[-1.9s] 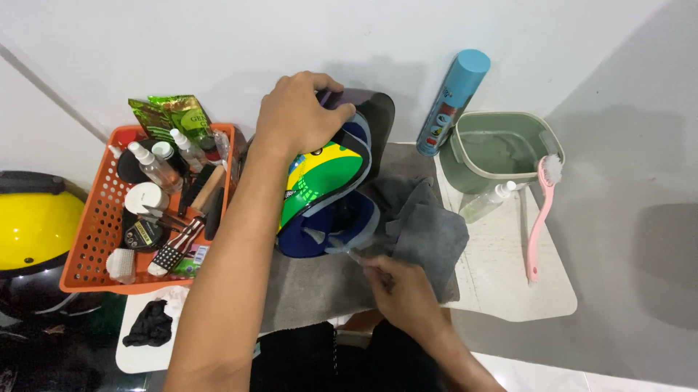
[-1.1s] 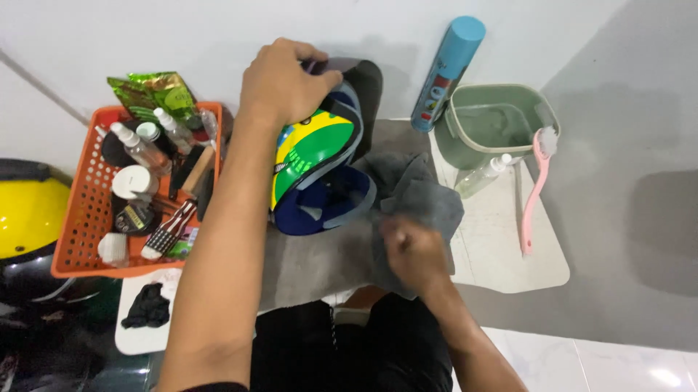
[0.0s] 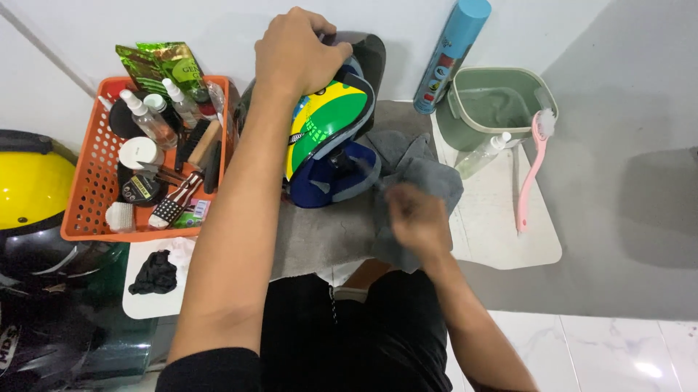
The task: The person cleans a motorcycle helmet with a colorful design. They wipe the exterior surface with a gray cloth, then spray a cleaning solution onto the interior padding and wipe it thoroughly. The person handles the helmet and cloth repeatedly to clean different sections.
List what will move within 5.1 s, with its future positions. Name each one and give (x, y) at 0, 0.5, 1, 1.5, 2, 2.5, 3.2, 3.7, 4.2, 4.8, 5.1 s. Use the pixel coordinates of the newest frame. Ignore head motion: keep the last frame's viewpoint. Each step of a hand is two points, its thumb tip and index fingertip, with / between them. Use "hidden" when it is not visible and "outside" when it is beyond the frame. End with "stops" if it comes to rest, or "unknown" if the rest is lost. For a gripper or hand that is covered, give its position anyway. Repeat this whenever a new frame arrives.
small clear toothbrush: (376, 180) (386, 170) (374, 195) (359, 198) (366, 198) hidden hidden (350, 206) (360, 210) (359, 210) (370, 202)
left hand: (343, 47)/(328, 29) (345, 49)/(330, 31) (342, 49)/(330, 31) (351, 43)/(328, 40) (349, 49)/(330, 45) (351, 62)/(336, 44) (346, 68)/(336, 48) stops
right hand: (394, 201)/(390, 192) (401, 187)/(399, 180) (391, 206)/(383, 200) (378, 213)/(373, 209) (380, 208)/(374, 204) (399, 199)/(392, 193) (382, 217)/(376, 214) (367, 223)/(364, 218) (372, 226)/(368, 221) (376, 225)/(370, 220) (383, 207)/(383, 214)

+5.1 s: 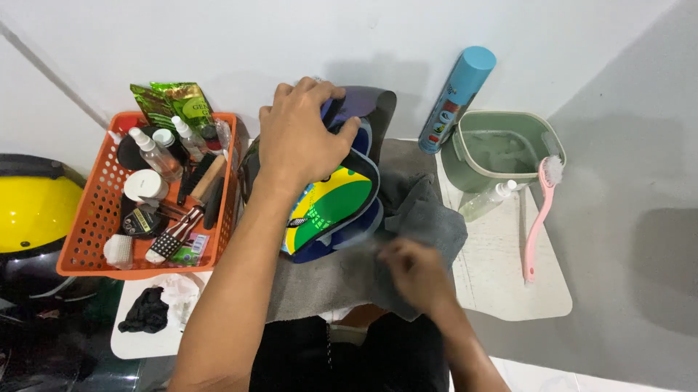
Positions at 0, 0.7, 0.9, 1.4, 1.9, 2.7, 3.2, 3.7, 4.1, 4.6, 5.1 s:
small clear toothbrush: (371, 246) (519, 147) (521, 153) (524, 170) (465, 187) (381, 211) (377, 233) (374, 256) (392, 227) (387, 246) (358, 264)
left hand: (351, 123)/(340, 98) (363, 129)/(360, 101) (384, 115)/(360, 116) (392, 117)/(379, 113) (396, 125)/(390, 116) (398, 124)/(390, 112) (396, 123)/(390, 112) (395, 122)/(381, 118) (392, 107)/(368, 109) (389, 104)/(359, 105) (373, 85)/(343, 93)
right hand: (384, 253)/(384, 259) (531, 160)/(533, 160) (510, 150)/(510, 147) (532, 178)/(531, 179) (393, 247)/(388, 245) (403, 223)/(395, 222) (398, 236)/(389, 237) (392, 267)/(390, 271) (407, 246)/(409, 239) (397, 266)/(396, 259) (376, 284)/(371, 279)

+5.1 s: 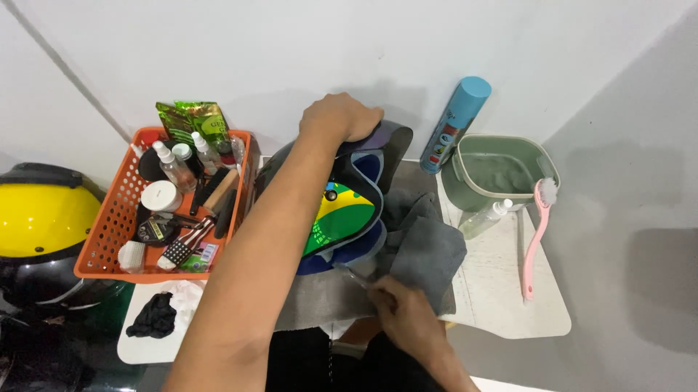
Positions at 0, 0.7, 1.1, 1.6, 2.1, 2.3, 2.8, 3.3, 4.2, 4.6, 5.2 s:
small clear toothbrush: (359, 279) (390, 252) (358, 275) (370, 280) (439, 243) (513, 188) (453, 206) (391, 224) (381, 227) (379, 236) (388, 252)
left hand: (375, 114)/(348, 120) (366, 114)/(343, 123) (365, 112)/(343, 120) (358, 110)/(335, 123) (359, 114)/(331, 128) (361, 109)/(332, 118) (369, 119)/(344, 127) (372, 120)/(348, 127) (371, 121)/(348, 127) (372, 118)/(348, 126) (366, 116)/(338, 129)
right hand: (376, 299)/(371, 294) (400, 265)/(401, 264) (378, 298)/(375, 293) (388, 301)/(380, 289) (443, 264)/(442, 254) (523, 207)/(523, 208) (520, 157)/(516, 167) (408, 231)/(404, 228) (398, 233)/(397, 239) (400, 246)/(395, 250) (399, 270)/(400, 266)

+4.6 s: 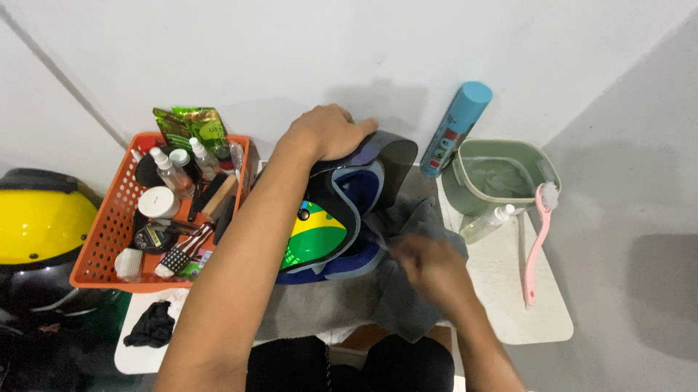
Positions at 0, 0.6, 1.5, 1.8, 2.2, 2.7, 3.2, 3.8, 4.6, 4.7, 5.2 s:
small clear toothbrush: (381, 244) (390, 262) (390, 260) (389, 260) (355, 283) (481, 268) (511, 210) (503, 222) stops
dark gray cleaning cloth: (406, 290) (406, 290) (406, 290) (406, 290) (406, 290) (406, 290) (406, 290) (408, 262) (396, 252) (397, 252) (389, 281)
left hand: (374, 124)/(349, 131) (368, 121)/(338, 133) (368, 119)/(339, 132) (367, 118)/(339, 131) (369, 118)/(339, 130) (363, 117)/(332, 128) (378, 123)/(347, 129) (381, 126)/(352, 131) (390, 130)/(356, 138) (394, 131)/(359, 136) (389, 126)/(354, 135)
right hand: (401, 254)/(396, 257) (400, 278)/(401, 273) (399, 278)/(399, 273) (390, 282)/(387, 279) (367, 301)/(365, 294) (481, 276)/(479, 266) (500, 230)/(509, 218) (433, 245)/(433, 239) (355, 285)/(355, 271) (349, 288)/(349, 275) (430, 271)/(433, 253)

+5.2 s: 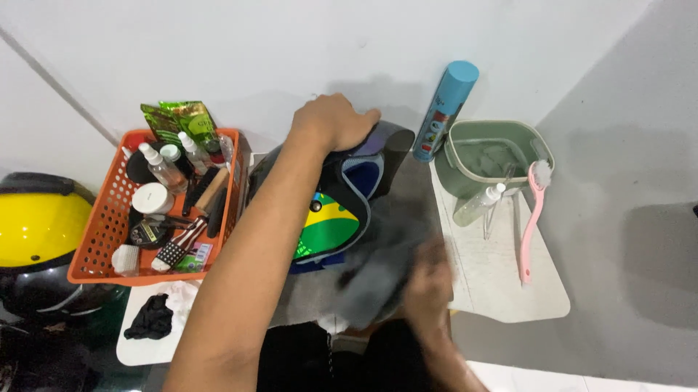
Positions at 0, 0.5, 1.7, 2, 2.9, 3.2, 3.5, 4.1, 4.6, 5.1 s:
dark gray cleaning cloth: (382, 267) (362, 249) (387, 251) (388, 266) (361, 261) (356, 242) (335, 277) (411, 220) (410, 225) (422, 225)
left hand: (374, 114)/(341, 125) (363, 112)/(337, 120) (377, 122)/(347, 136) (380, 124)/(346, 136) (366, 115)/(340, 125) (369, 119)/(343, 128) (366, 120)/(343, 127) (365, 119)/(342, 128) (364, 119)/(340, 127) (354, 114)/(330, 127)
right hand: (422, 256)/(425, 238) (350, 248)/(362, 212) (372, 292)/(369, 251) (341, 292)/(350, 262) (358, 253)/(363, 236) (324, 281)/(324, 261) (337, 304)/(331, 284) (336, 279)/(342, 235) (326, 178)/(323, 180) (341, 215)/(337, 195)

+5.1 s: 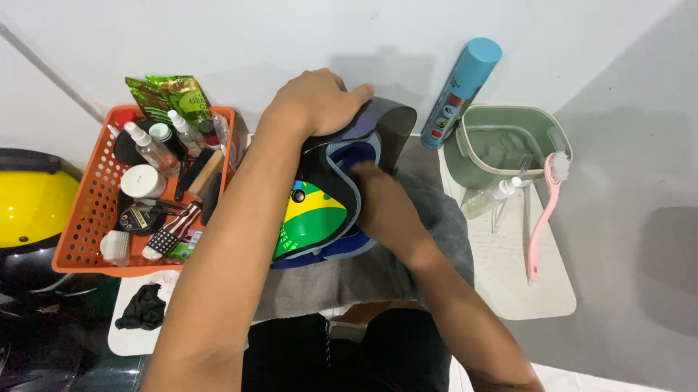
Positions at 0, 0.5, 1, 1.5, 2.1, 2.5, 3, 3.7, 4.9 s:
dark gray cleaning cloth: (442, 229) (444, 225) (444, 229) (446, 229) (435, 234) (423, 219) (405, 227) (389, 216) (383, 227)
left hand: (365, 90)/(337, 104) (378, 93)/(344, 104) (378, 94)/(346, 106) (381, 94)/(349, 107) (377, 93)/(345, 103) (369, 87)/(341, 102) (369, 84)/(342, 99) (377, 89)/(346, 104) (375, 89)/(343, 101)
right hand: (347, 203)/(343, 181) (369, 217)/(369, 201) (370, 215)/(367, 194) (381, 222)/(382, 186) (351, 253)/(354, 242) (409, 247)/(419, 216) (437, 212)/(434, 203) (355, 222)/(355, 231) (321, 252)/(328, 240)

